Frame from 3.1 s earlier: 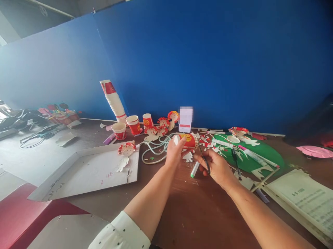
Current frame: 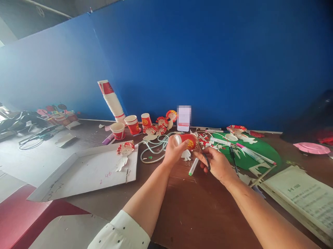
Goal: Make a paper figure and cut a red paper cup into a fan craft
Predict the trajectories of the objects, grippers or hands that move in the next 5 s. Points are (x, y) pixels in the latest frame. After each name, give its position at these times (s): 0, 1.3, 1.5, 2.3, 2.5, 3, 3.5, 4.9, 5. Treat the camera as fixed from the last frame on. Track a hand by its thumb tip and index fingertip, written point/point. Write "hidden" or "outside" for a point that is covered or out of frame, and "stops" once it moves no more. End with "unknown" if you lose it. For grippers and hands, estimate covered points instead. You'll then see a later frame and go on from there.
red paper cup with gold emblem: (187, 142) (189, 140) (192, 138) (193, 138) (193, 138) (192, 138) (192, 137) (191, 140) (191, 141)
left hand: (187, 140)/(181, 136) (192, 136)/(188, 137) (195, 134)/(189, 134) (194, 137)/(190, 134) (194, 137)/(189, 134) (191, 135)/(187, 135) (191, 137)/(184, 133) (191, 138)/(186, 136) (191, 138)/(187, 136)

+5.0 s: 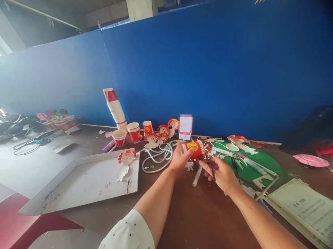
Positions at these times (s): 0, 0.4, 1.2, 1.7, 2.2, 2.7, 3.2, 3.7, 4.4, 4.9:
red paper cup with gold emblem: (194, 150) (194, 148) (194, 149) (195, 152) (195, 150) (194, 151) (195, 149) (196, 151) (196, 150) (173, 139)
black-handled scissors: (209, 165) (209, 165) (209, 164) (211, 165) (209, 164) (210, 165) (209, 164) (211, 164) (212, 164) (248, 158)
left hand: (194, 147)/(189, 145) (190, 144)/(187, 144) (192, 145)/(188, 144) (194, 147)/(190, 148) (191, 144)/(187, 146) (193, 147)/(188, 147) (191, 144)/(188, 146) (193, 147)/(190, 148) (194, 147)/(191, 145) (170, 138)/(168, 140)
right hand: (200, 163)/(204, 165) (199, 163)/(205, 166) (199, 164)/(204, 166) (201, 164)/(205, 165) (200, 162)/(204, 165) (200, 163)/(204, 165) (200, 163)/(205, 165) (201, 163)/(206, 164) (201, 162)/(207, 165) (234, 148)/(237, 151)

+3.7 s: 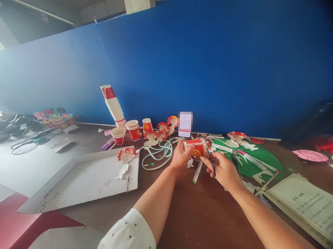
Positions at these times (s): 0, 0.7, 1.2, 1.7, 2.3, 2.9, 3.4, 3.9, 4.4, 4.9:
red paper cup with gold emblem: (196, 148) (196, 147) (172, 136) (181, 139) (181, 139) (195, 143) (202, 149) (201, 147) (196, 145) (194, 143)
black-handled scissors: (211, 160) (212, 161) (248, 154) (249, 152) (225, 151) (225, 148) (227, 147) (240, 147) (215, 158) (211, 159)
left hand: (193, 144)/(190, 145) (194, 143)/(190, 142) (170, 135)/(168, 137) (181, 137)/(175, 137) (181, 138)/(176, 137) (194, 144)/(189, 138) (202, 151)/(196, 141) (199, 147)/(196, 141) (192, 142)/(192, 141) (191, 141)/(192, 140)
right hand: (201, 159)/(206, 161) (201, 159)/(207, 162) (234, 144)/(237, 147) (238, 142)/(243, 141) (217, 152)/(219, 149) (212, 152)/(218, 145) (214, 151)/(219, 143) (224, 147)/(228, 142) (206, 157)/(205, 152) (204, 160)/(209, 161)

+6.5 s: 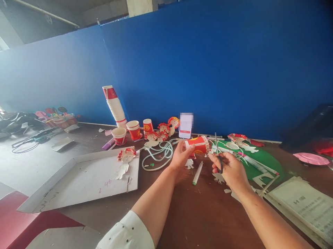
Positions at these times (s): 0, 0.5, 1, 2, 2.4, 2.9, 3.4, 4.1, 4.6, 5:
red paper cup with gold emblem: (198, 146) (205, 149) (208, 152) (203, 147) (204, 149) (206, 153) (201, 150) (204, 150) stops
black-handled scissors: (217, 154) (223, 153) (229, 151) (228, 153) (228, 152) stops
left hand: (194, 144)/(191, 140) (204, 158)/(197, 140) (203, 151)/(200, 147) (192, 144)/(195, 140) (197, 149)/(199, 140) (198, 147)/(199, 142) (203, 150)/(200, 146) (204, 150)/(203, 146) (201, 149)/(198, 148) (206, 152)/(203, 149)

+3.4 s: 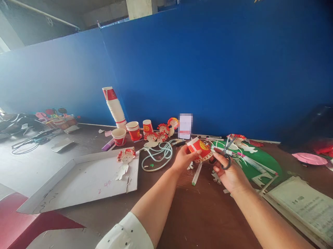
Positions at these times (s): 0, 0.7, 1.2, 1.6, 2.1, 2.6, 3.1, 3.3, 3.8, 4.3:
red paper cup with gold emblem: (200, 150) (203, 150) (201, 151) (204, 150) (201, 149) (186, 140) (185, 140) (187, 141) (191, 143) (192, 142)
black-handled scissors: (225, 152) (224, 153) (222, 153) (225, 153) (221, 153) (204, 163) (200, 168) (201, 167) stops
left hand: (202, 151)/(199, 147) (203, 150)/(202, 147) (200, 149)/(197, 148) (205, 152)/(202, 149) (199, 148)/(200, 146) (183, 140)/(185, 140) (183, 139)/(184, 141) (184, 140)/(185, 141) (189, 142)/(188, 143) (189, 141)/(189, 143)
right hand: (214, 153)/(215, 149) (214, 154)/(214, 150) (212, 155)/(212, 151) (214, 153)/(214, 150) (212, 154)/(211, 151) (197, 165)/(196, 161) (193, 171)/(191, 165) (194, 169)/(192, 164) (196, 167)/(193, 163) (196, 166)/(193, 163)

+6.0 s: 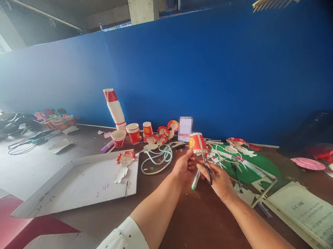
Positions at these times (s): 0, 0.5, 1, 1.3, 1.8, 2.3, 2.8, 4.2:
right hand: (199, 166)/(196, 162) (197, 167)/(196, 162) (198, 166)/(196, 163) (199, 167)/(197, 163) (197, 166)/(197, 165) (201, 162)/(199, 164) (201, 162)/(200, 164) (203, 161)/(202, 166)

